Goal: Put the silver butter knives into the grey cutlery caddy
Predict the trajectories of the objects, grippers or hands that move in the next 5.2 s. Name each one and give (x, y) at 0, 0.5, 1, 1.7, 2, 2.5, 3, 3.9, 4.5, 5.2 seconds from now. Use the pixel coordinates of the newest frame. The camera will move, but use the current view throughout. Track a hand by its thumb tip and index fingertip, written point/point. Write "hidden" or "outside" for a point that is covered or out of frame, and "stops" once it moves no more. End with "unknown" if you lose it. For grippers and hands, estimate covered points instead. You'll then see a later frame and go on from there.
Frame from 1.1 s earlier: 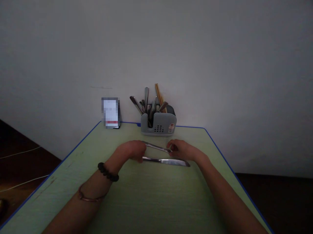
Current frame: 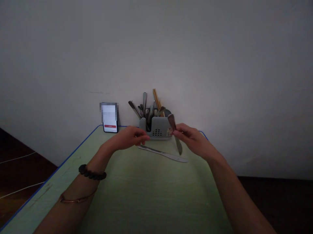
silver butter knife: (176, 135) (174, 127) (173, 132) (170, 136) (169, 136) (169, 137) (170, 137) stops
left hand: (151, 138)/(147, 141) (154, 139)/(152, 147) (153, 140)/(149, 143) (152, 139)/(150, 148) (152, 138)/(150, 149) (152, 139)/(149, 149) (153, 140)/(149, 146) (154, 150)/(151, 157) (151, 152)/(153, 157) (144, 154)/(154, 154)
right hand: (173, 132)/(171, 136) (179, 121)/(175, 122) (192, 111)/(179, 125) (196, 110)/(183, 126) (195, 110)/(182, 126) (195, 111)/(182, 127) (197, 110)/(183, 125) (179, 118)/(173, 127) (183, 117)/(174, 126) (181, 119)/(173, 127)

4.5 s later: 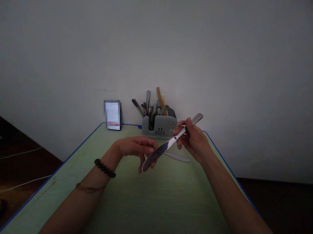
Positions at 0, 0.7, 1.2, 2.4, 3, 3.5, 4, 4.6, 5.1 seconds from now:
silver butter knife: (174, 140) (172, 139) (173, 137) (174, 135) (175, 135) (174, 135) (175, 122) (160, 83) (153, 101)
left hand: (154, 151)/(156, 156) (148, 153)/(157, 153) (147, 149)/(156, 151) (144, 152)/(155, 153) (143, 152)/(157, 152) (143, 153)/(155, 152) (150, 130)/(146, 136) (144, 109)/(142, 106) (143, 111)/(142, 110)
right hand: (187, 117)/(178, 125) (185, 119)/(177, 126) (187, 117)/(178, 126) (189, 115)/(181, 124) (190, 114)/(182, 124) (190, 115)/(181, 124) (186, 110)/(179, 118) (154, 71)/(158, 78) (147, 93)/(152, 95)

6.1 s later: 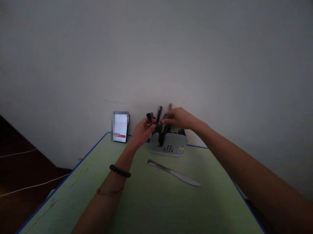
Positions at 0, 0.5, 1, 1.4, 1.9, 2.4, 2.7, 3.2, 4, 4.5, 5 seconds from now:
silver butter knife: (173, 172) (173, 172) (173, 172) (173, 172) (173, 172) (173, 172) (173, 172) (173, 172) (179, 177) (179, 162) (193, 167)
left hand: (157, 125)/(156, 121) (154, 123)/(153, 120) (155, 123)/(155, 119) (154, 123)/(150, 117) (155, 127)/(154, 124) (155, 130)/(154, 128) (152, 135)/(149, 138) (155, 166)/(155, 161) (159, 172)/(161, 173) (159, 160)/(161, 160) (170, 182)/(173, 167)
right hand: (163, 121)/(166, 123) (162, 123)/(164, 121) (165, 116)/(166, 114) (166, 125)/(167, 124) (169, 125)/(169, 124) (170, 127)/(168, 120) (183, 141)/(181, 131) (177, 175)/(174, 170) (174, 177)/(172, 174) (175, 170)/(180, 171) (208, 157)/(192, 158)

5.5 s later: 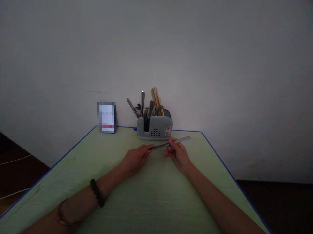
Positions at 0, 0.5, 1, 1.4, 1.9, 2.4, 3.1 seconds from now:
silver butter knife: (167, 144) (164, 146) (164, 145) (161, 148) (164, 144) stops
left hand: (149, 150)/(153, 147) (151, 152)/(145, 158) (149, 148)/(149, 156) (149, 150)/(149, 152) (147, 147)/(149, 148) (148, 146)/(147, 151) (147, 147)/(148, 148)
right hand: (169, 139)/(167, 141) (170, 139)/(165, 142) (169, 139)/(170, 144) (163, 145)/(162, 147) (177, 134)/(172, 139) (171, 138)/(167, 141) (177, 134)/(172, 138)

